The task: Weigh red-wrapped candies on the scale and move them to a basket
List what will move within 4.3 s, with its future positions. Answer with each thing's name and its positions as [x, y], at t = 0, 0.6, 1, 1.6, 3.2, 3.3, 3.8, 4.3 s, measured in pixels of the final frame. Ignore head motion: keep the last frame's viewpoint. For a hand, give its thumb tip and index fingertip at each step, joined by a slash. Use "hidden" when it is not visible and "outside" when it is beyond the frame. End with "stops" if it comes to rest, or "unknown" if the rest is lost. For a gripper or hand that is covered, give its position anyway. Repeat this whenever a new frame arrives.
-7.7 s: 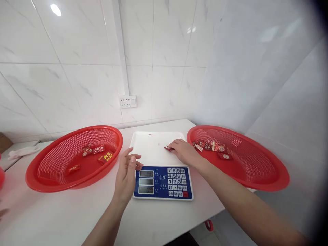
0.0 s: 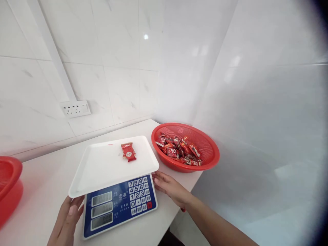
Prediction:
flat red packet with yellow lettering: hidden hidden [173, 142] [128, 171] [111, 169] [112, 169] [113, 167] [113, 166]
left hand: [75, 198]/[78, 184] [65, 196]/[65, 189] [102, 191]/[96, 173] [115, 173]/[114, 179] [117, 182]/[121, 169] [119, 182]/[122, 170] [118, 180]/[118, 168] [117, 181]/[117, 168]
right hand: [155, 179]/[148, 172] [193, 155]/[187, 147] [183, 141]/[174, 127] [136, 152]/[145, 164] [121, 179]/[113, 173] [120, 181]/[114, 172] [167, 145]/[162, 137] unknown

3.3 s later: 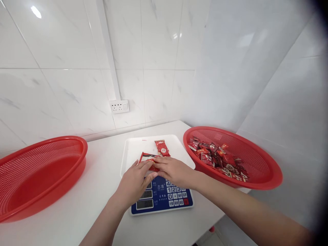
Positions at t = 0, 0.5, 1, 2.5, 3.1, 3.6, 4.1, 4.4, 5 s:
plain glossy red candy packet: hidden hidden hidden [150, 158] [192, 198] hidden hidden hidden hidden
left hand: [156, 173]/[156, 163] [153, 171]/[152, 161] [152, 172]/[151, 161] [148, 160]/[144, 149] [186, 194]/[178, 177] [164, 177]/[155, 160] [159, 170]/[148, 151] [158, 168]/[146, 149] [123, 151]/[113, 139]
right hand: [155, 173]/[149, 163] [202, 148]/[196, 139] unknown

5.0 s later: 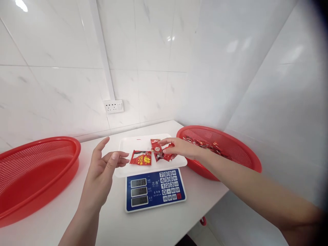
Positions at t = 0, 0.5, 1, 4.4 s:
orange-red candy packet with yellow characters: hidden [156, 149] [143, 160] [143, 160]
left hand: [118, 149]/[108, 138] [118, 153]/[110, 139] [118, 154]/[111, 139] [131, 153]/[124, 142]
right hand: [163, 151]/[158, 145] [153, 141]/[150, 138] [159, 151]/[153, 150] [219, 150]/[213, 146]

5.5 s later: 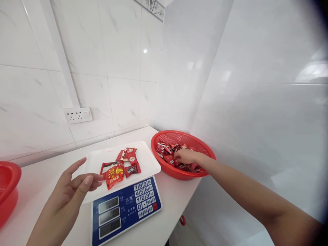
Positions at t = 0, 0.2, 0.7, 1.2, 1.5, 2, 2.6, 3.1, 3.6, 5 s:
left hand: [90, 175]/[82, 159] [91, 176]/[84, 159] [94, 175]/[87, 160] [100, 175]/[93, 161] [103, 175]/[95, 161] [94, 172]/[87, 159] [94, 175]/[87, 161] [94, 176]/[88, 161] [88, 176]/[83, 161] [101, 178]/[100, 165]
right hand: [178, 162]/[175, 163] [174, 167]/[163, 157] [183, 161]/[177, 157] [184, 147]/[179, 147] [163, 157]/[157, 150] [179, 156]/[175, 157] [144, 158]/[140, 154] [137, 156]/[131, 149] [156, 173]/[153, 166] [159, 193]/[157, 193]

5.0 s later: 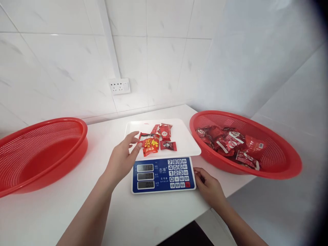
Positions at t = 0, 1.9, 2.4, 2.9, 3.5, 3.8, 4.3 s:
red plastic mesh basket: [40, 154] [34, 158] [29, 160] [29, 160] [58, 156] [74, 151] [76, 151]
left hand: [141, 144]/[139, 133] [98, 138]/[96, 129] unknown

